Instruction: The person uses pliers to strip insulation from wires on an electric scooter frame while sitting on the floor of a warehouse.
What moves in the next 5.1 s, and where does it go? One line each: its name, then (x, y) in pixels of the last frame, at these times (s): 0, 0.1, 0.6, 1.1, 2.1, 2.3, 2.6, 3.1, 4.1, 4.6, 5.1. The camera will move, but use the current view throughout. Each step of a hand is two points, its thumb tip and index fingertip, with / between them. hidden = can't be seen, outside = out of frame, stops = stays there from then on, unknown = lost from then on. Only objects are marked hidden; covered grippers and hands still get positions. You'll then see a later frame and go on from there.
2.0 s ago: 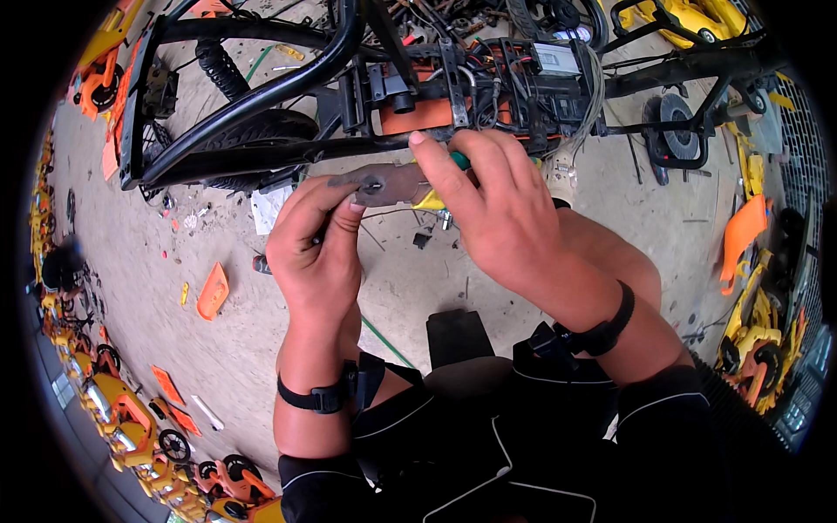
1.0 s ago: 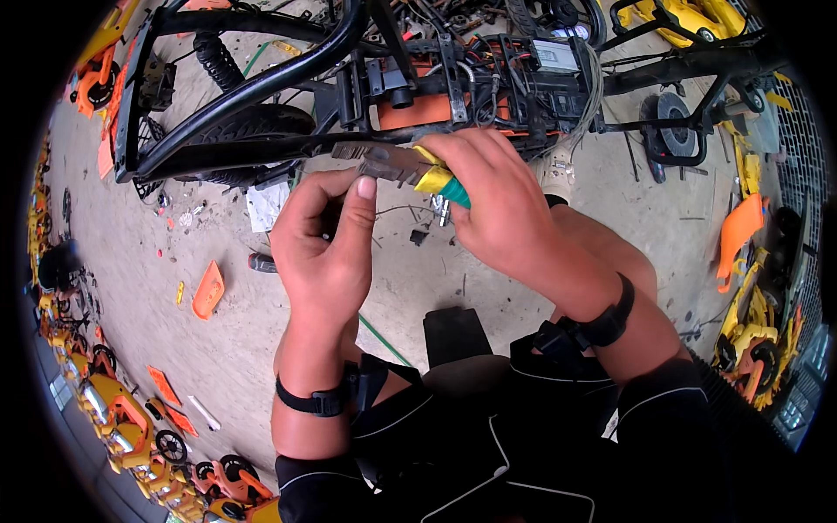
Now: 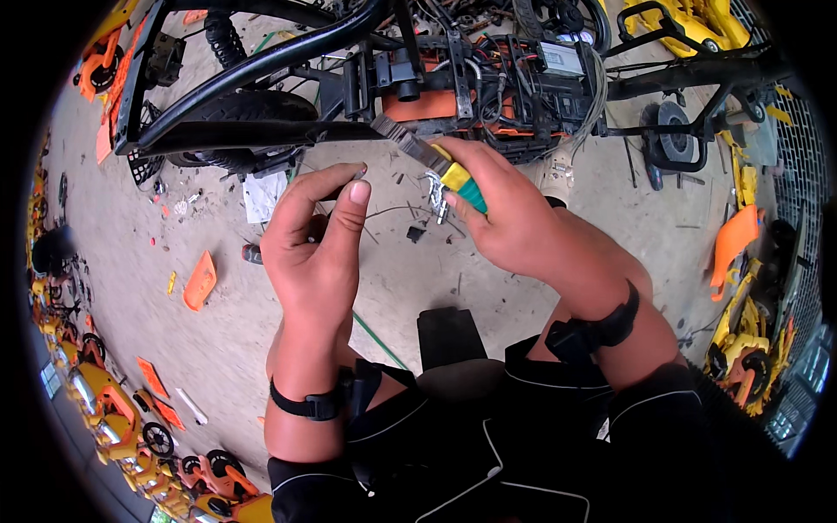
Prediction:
pliers with green and yellow handles: (449, 170) (448, 174) (433, 183) (427, 185) (425, 177) (426, 177) (429, 176) (434, 170) (443, 156) (430, 158) (435, 152)
thin insulated wire: (361, 174) (364, 175) (380, 185) (366, 187) (367, 157) (368, 158) (374, 158) (377, 157) (380, 172) (380, 164) (385, 148)
left hand: (364, 187)/(358, 173) (367, 189)/(360, 174) (376, 198)/(368, 178) (366, 198)/(349, 177) (368, 173)/(360, 164) (371, 171)/(363, 163) (373, 172)/(367, 166) (374, 174)/(368, 165) (341, 160)/(356, 158) (357, 151)/(375, 156) (369, 150)/(382, 158)
right hand: (456, 202)/(441, 143) (452, 209)/(436, 145) (466, 205)/(433, 132) (453, 188)/(429, 127) (436, 200)/(428, 156) (429, 199)/(426, 159) (423, 199)/(427, 160) (425, 196)/(430, 159) (434, 188)/(439, 152) (431, 186)/(435, 159) (445, 190)/(437, 169)

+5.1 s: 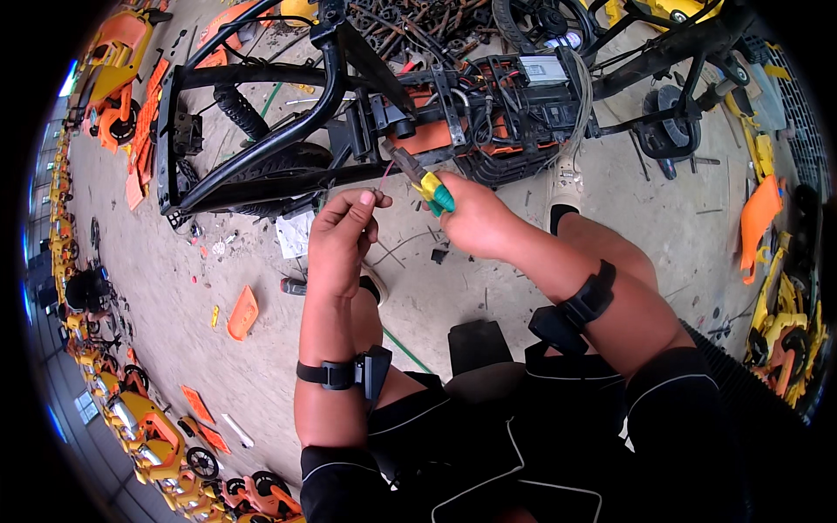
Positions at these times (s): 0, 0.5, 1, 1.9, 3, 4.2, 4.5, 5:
pliers with green and yellow handles: (428, 184) (422, 195) (418, 202) (403, 215) (396, 228) (413, 224) (424, 217) (415, 219)
thin insulated wire: (379, 190) (384, 194) (397, 203) (380, 214) (370, 235) (372, 206) (369, 197) (368, 194)
left hand: (366, 193)/(379, 198) (375, 193)/(385, 198) (388, 199)/(395, 203) (370, 209)/(377, 211) (358, 212)/(366, 214) (375, 202)/(378, 207) (365, 201)/(363, 207) (366, 198)/(367, 194)
right hand: (441, 216)/(432, 198) (442, 239)/(427, 212) (441, 237)/(430, 218) (403, 245)/(410, 234) (389, 250)/(393, 255) (426, 254)/(419, 243) (434, 239)/(434, 236) (429, 242)/(421, 235)

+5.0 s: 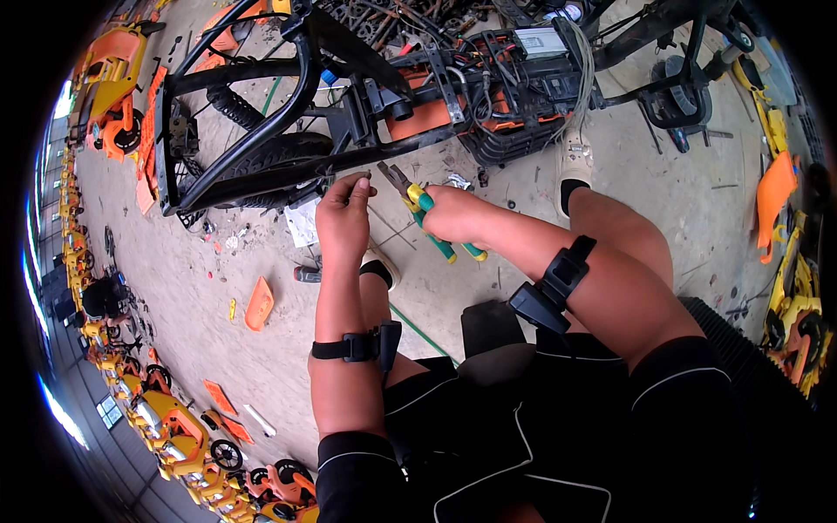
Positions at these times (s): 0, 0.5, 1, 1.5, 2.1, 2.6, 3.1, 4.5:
pliers with green and yellow handles: (416, 200) (412, 196) (411, 203) (415, 218) (416, 217) (408, 213) stops
thin insulated wire: (368, 178) (387, 189) (389, 197) hidden hidden hidden hidden hidden
left hand: (365, 182)/(366, 178) (384, 184)/(384, 187) (386, 193)/(382, 198) (386, 208)/(382, 212) (391, 213)/(387, 216) (371, 211)/(371, 210) (384, 188)/(377, 195) (383, 201)/(378, 209)
right hand: (431, 223)/(423, 216) (428, 222)/(423, 214) (417, 236)/(421, 220) (419, 248)/(418, 216) (419, 236)/(423, 229) (411, 237)/(409, 222) (433, 232)/(411, 213) (406, 231)/(408, 225)

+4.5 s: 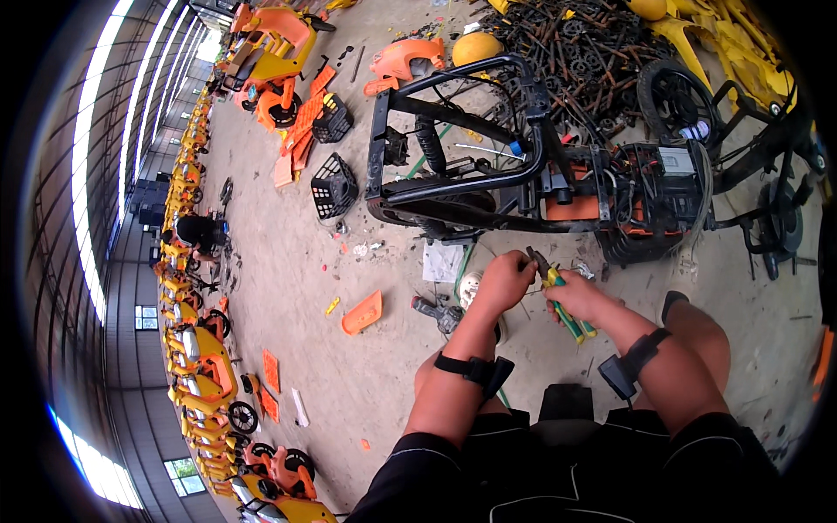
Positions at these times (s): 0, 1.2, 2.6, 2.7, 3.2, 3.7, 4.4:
pliers with green and yellow handles: (553, 280) (560, 296) (559, 255) (559, 257) (552, 284) (551, 294) (552, 276)
thin insulated wire: hidden hidden (530, 241) (528, 242) (522, 249) (517, 257) hidden
left hand: (535, 265)/(527, 270) (538, 289)/(532, 284) (520, 250)/(533, 223) (516, 248)/(532, 226) (523, 273)/(547, 267) (511, 262)/(524, 241) (507, 217)/(541, 214)
right hand: (544, 295)/(546, 291) (554, 303)/(553, 303) (572, 277)/(568, 264) (573, 276)/(569, 263) (568, 301)/(563, 287) (560, 311)/(553, 300) (536, 291)/(547, 275)

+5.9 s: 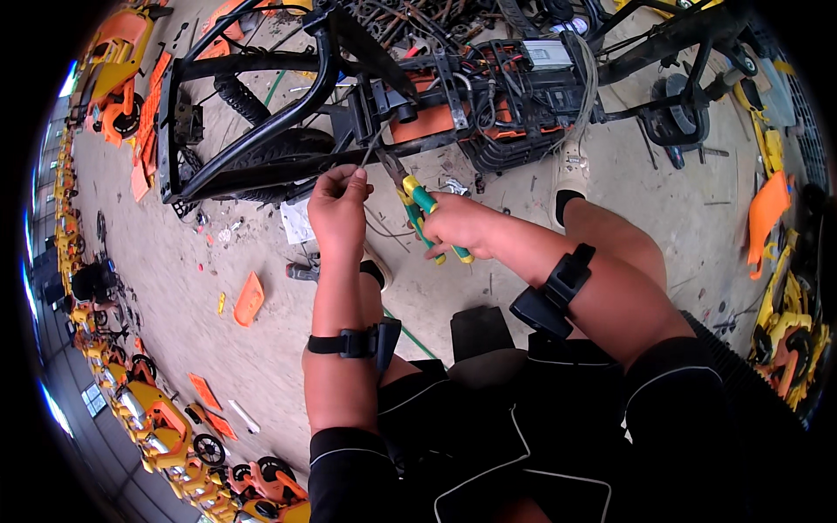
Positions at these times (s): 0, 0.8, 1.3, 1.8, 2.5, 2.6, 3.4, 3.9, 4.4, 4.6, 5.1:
pliers with green and yellow handles: (412, 192) (409, 193) (405, 190) (393, 207) (394, 211) (394, 211) (404, 209) (407, 206) (411, 180) (412, 183) (419, 174)
thin insulated wire: (368, 157) (397, 168) (389, 165) (379, 171) (392, 169) (392, 168) (371, 258) (375, 256) (380, 246) (382, 255) (388, 262)
left hand: (361, 172)/(356, 170) (387, 182)/(373, 187) (378, 178)/(356, 170) (352, 173)/(372, 165) (354, 172)/(383, 173) (346, 169)/(381, 172) (342, 162)/(385, 168) (333, 154)/(381, 158) (345, 143)/(385, 142) (358, 153)/(389, 145) (382, 163)/(391, 168)
right hand: (427, 238)/(414, 222) (436, 234)/(424, 214) (429, 227)/(419, 202) (409, 240)/(404, 214) (407, 237)/(413, 226) (406, 236)/(410, 223) (408, 234)/(412, 232) (414, 230)/(408, 230) (428, 209)/(420, 188) (431, 211)/(423, 190) (440, 201)/(438, 182)

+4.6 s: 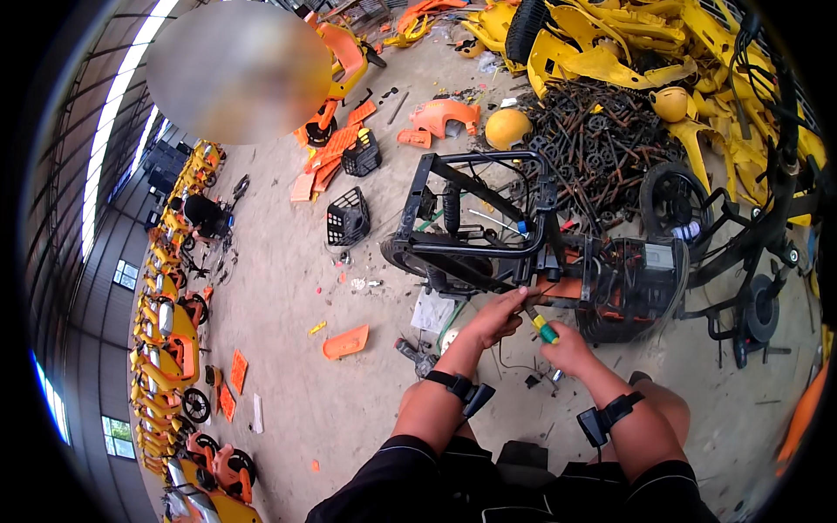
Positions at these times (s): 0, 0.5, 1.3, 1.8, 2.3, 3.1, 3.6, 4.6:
pliers with green and yellow handles: (540, 323) (547, 319) (550, 307) (636, 271) (531, 336) (531, 345) (561, 295) (545, 316)
thin insulated wire: (502, 358) (502, 365) (511, 343) (490, 341) (510, 344) (509, 352) (500, 340) (534, 318)
left hand: (522, 288)/(538, 292) (531, 301)/(534, 307) (531, 295)/(533, 299) (487, 297)/(489, 300) (511, 293)/(526, 297) (514, 305)/(517, 309) (503, 306)/(507, 309) (536, 309)/(533, 296)
right hand: (544, 345)/(544, 331) (553, 341)/(556, 330) (559, 330)/(562, 311) (623, 290)/(626, 281) (537, 361)/(527, 353) (540, 369)/(534, 366) (551, 328)/(543, 318) (541, 343)/(537, 332)

